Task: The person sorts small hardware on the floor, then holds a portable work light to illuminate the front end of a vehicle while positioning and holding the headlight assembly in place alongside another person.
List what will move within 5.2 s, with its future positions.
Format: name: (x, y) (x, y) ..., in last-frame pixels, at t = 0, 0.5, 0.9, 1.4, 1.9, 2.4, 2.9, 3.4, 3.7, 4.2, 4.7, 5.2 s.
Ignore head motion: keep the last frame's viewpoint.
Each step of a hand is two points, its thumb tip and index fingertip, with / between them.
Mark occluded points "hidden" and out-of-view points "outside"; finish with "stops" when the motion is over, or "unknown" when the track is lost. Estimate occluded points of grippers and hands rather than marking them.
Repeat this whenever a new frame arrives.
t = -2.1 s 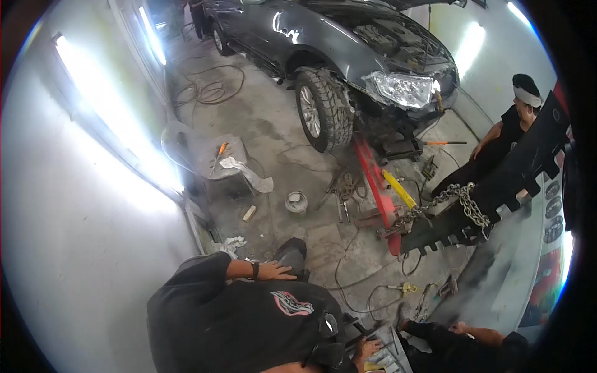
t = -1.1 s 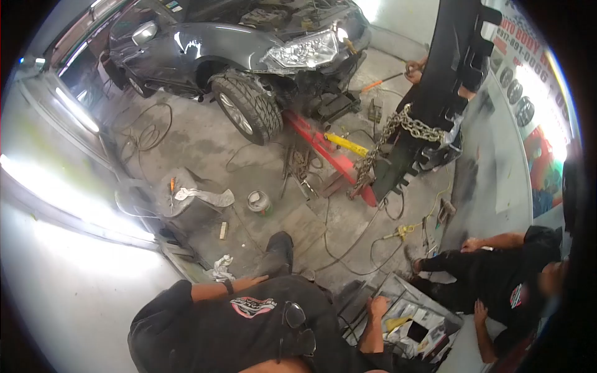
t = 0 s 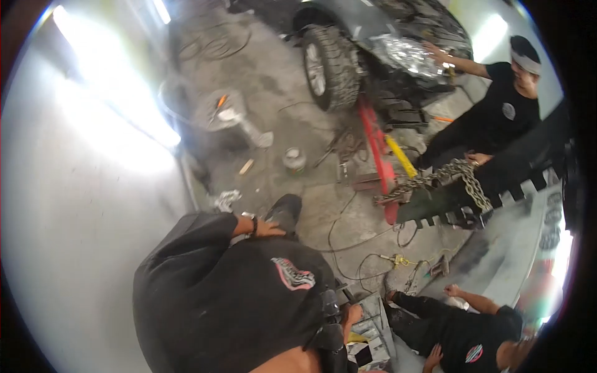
thin metal rod tool: hidden hidden hidden hidden hidden hidden hidden (376, 320) (364, 283) (337, 244) (358, 269) (360, 321)
left hand: (268, 235)/(284, 234) (249, 234)/(264, 227) (249, 226)/(255, 223) (254, 232)/(251, 227) (249, 232)/(250, 231) (252, 233)/(251, 232) (254, 233)/(251, 232) (254, 231)/(254, 229) (256, 230)/(255, 228) (302, 236)/(311, 218) (272, 236)/(277, 222) (263, 235)/(276, 225)
right hand: (349, 304)/(357, 308) (348, 302)/(347, 305) (350, 309)/(357, 316) (347, 308)/(361, 315) (345, 307)/(361, 314) (359, 315)/(363, 322) (362, 318)/(362, 323) (373, 320)/(370, 324) (360, 284)/(358, 288) (325, 240)/(328, 239) (355, 277)/(353, 279) (362, 318)/(364, 320)

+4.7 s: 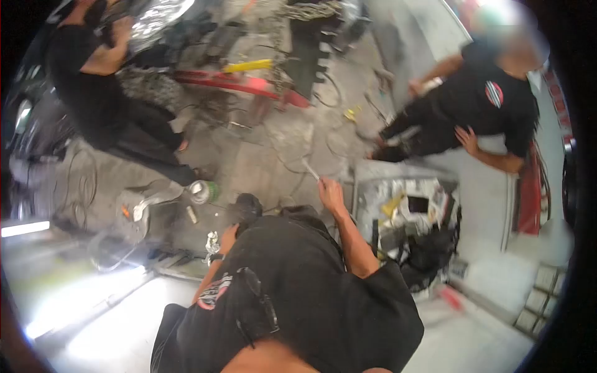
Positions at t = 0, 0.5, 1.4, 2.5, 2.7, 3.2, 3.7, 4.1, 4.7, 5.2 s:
thin metal rod tool: (314, 174) (376, 193) hidden hidden hidden hidden hidden hidden hidden hidden
left hand: (246, 235)/(237, 223) (238, 244)/(236, 227) (249, 273)/(243, 243) (253, 213)/(252, 203) (260, 223)/(260, 220) (270, 198)/(269, 195) (278, 194)/(277, 188) (268, 174)/(266, 168) (255, 158)/(249, 148) (255, 157)/(248, 148)
right hand: (320, 182)/(322, 183) (374, 190)/(378, 188) (376, 189)/(380, 189) (290, 54)/(298, 38) (313, 3)/outside (349, 17)/(358, 14) (343, 22)/(347, 24) (332, 28)/(339, 24) stops

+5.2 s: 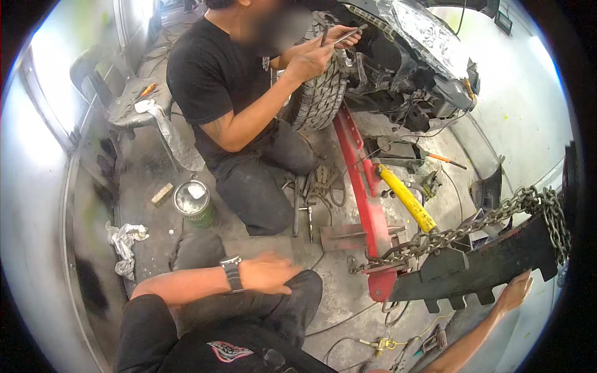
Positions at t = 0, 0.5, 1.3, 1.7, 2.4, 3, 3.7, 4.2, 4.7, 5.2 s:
left hand: (288, 292)/(298, 271) (274, 294)/(275, 282) (274, 275)/(275, 266) (273, 273)/(275, 263) (277, 276)/(278, 265) (275, 276)/(276, 266) (277, 275)/(284, 264) unknown

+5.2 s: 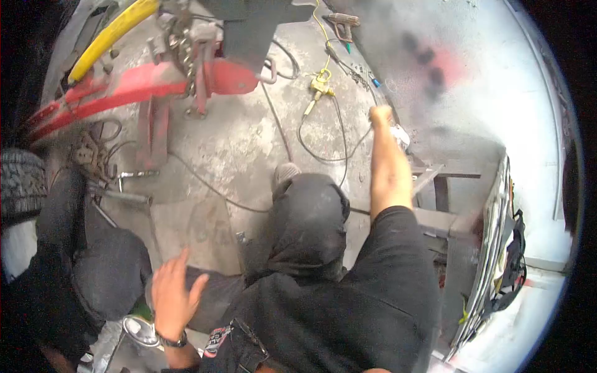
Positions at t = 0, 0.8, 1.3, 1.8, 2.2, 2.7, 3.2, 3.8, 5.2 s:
small metal bolt: hidden hidden hidden hidden hidden hidden (366, 86) (362, 80) (106, 68)
left hand: (207, 279)/(185, 251) (178, 265)/(158, 261) (213, 224)/(191, 223) (217, 219)/(196, 220) (220, 217)/(199, 218) (225, 213)/(204, 216) (227, 212)/(206, 216) (232, 209)/(209, 215) (253, 199)/(241, 177)
right hand: (372, 109)/(373, 111) (354, 102)/(352, 107) (357, 100)/(356, 102) (357, 86)/(359, 82) (361, 90)/(366, 85) (362, 87)/(364, 81) (364, 86)/(366, 83) (361, 80)/(362, 80) (137, 74)/(112, 64)

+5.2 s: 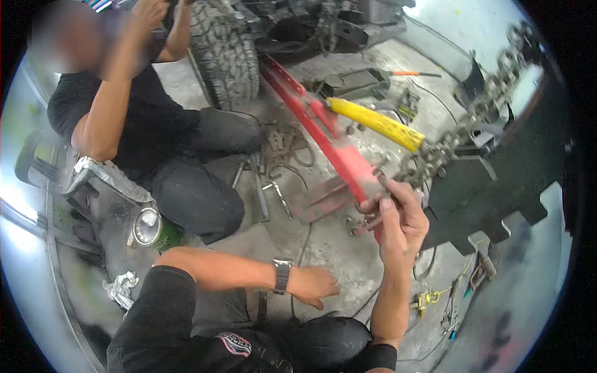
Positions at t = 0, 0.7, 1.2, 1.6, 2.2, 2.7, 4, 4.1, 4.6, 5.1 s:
small metal bolt: (380, 177) (252, 88) (169, 70) (169, 78) (178, 77) (167, 88) (183, 77) (179, 77) (182, 79) (189, 90)
left hand: (317, 308)/(329, 292) (254, 314)/(268, 304) (237, 327)/(259, 313) (229, 320)/(248, 304) (240, 296)/(252, 279) (243, 296)/(252, 277) (249, 298)/(256, 281) (249, 297)/(255, 281) (251, 298)/(259, 281) (254, 300)/(263, 281)
right hand: (384, 202)/(384, 181) (252, 87)/(259, 83) (163, 66)/(177, 63) (162, 78)/(176, 66) (178, 75)/(183, 70) (166, 86)/(173, 83) (180, 81)/(190, 74) (177, 80)/(185, 74) (181, 80)/(189, 76) (189, 91)/(196, 88)

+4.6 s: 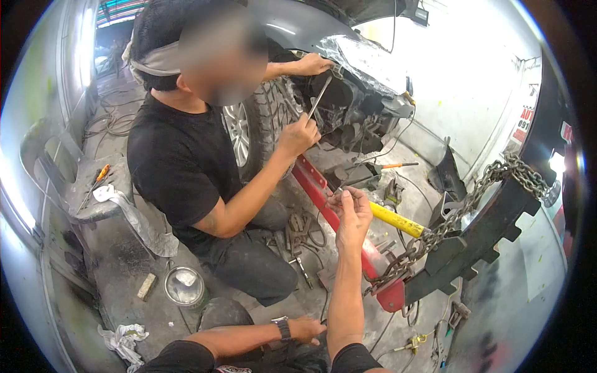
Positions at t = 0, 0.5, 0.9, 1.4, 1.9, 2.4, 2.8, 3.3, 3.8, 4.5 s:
small metal bolt: (342, 189) (338, 196) (341, 199) (338, 201) (334, 198) (329, 202) (327, 201) hidden hidden hidden
left hand: (317, 345)/(319, 331) (316, 346)/(319, 332) (318, 346)/(327, 328) (317, 348)/(322, 332) (317, 348)/(321, 334) (316, 349)/(317, 336) (315, 347)/(320, 332) (315, 347)/(318, 333) (316, 354)/(324, 340) (318, 357)/(324, 345)
right hand: (345, 192)/(346, 189) (343, 199)/(342, 197) (346, 202)/(344, 200) (344, 204)/(342, 200) (339, 200)/(338, 196) (336, 202)/(335, 199) (331, 203)/(332, 202) (334, 195)/(331, 197) (328, 298)/(327, 303) (324, 305)/(328, 306)

